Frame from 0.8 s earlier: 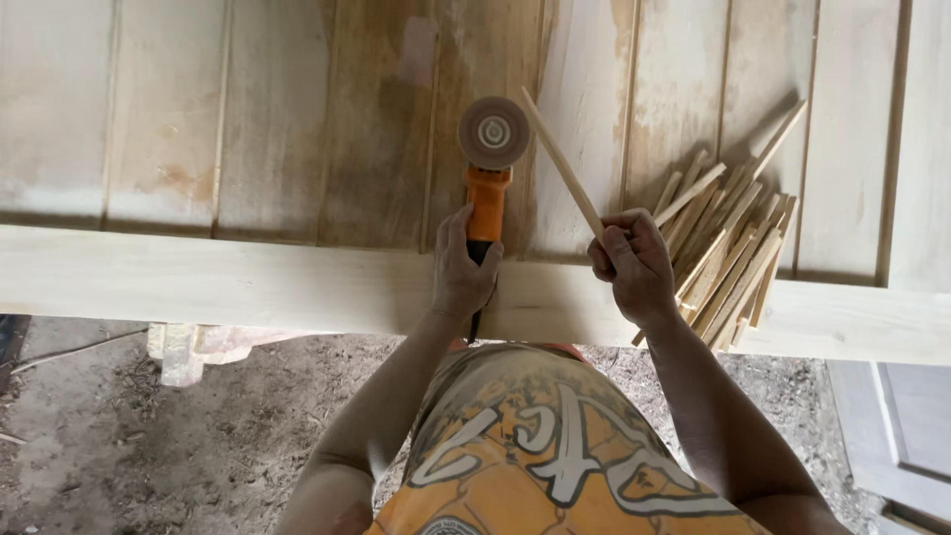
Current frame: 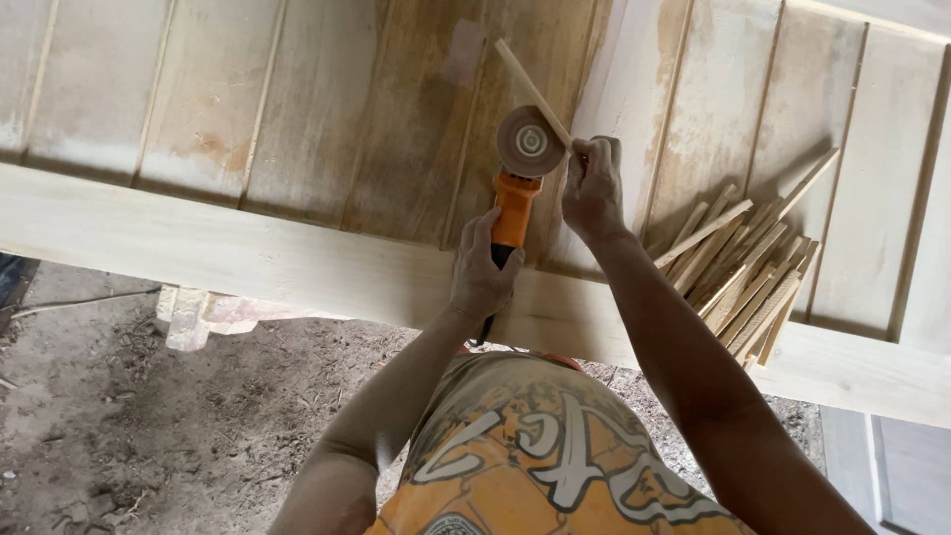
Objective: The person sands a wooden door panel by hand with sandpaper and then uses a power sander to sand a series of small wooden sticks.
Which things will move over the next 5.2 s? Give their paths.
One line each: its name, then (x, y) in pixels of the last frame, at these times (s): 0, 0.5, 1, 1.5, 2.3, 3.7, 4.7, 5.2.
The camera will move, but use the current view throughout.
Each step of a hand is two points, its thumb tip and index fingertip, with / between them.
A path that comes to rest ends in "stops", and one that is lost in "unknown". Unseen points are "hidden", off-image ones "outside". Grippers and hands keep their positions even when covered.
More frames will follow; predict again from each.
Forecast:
orange and black angle grinder with sanding disc: (514, 208) (516, 206) (525, 209) (525, 214) (525, 214) (508, 197) (507, 199) (530, 192)
thin pale wooden stick: (541, 107) (578, 157) (616, 277) (516, 193) (385, 165) (317, 141) stops
thin tan wooden stick: hidden hidden hidden (684, 321) (640, 229) (574, 164) (611, 248) (376, 193)
left hand: (519, 252)/(494, 206) (520, 252)/(497, 207) (529, 256)/(508, 211) (445, 198)/(463, 203) (396, 164)/(384, 148) (523, 243)/(483, 186) (531, 247)/(498, 190) (377, 248)/(393, 238)
right hand: (577, 156)/(578, 147) (597, 211)/(600, 204) (630, 319)/(629, 312) (668, 287)/(672, 298) (637, 250)/(645, 209) (587, 202)/(580, 161) (625, 268)/(621, 264) (553, 186)/(569, 186)

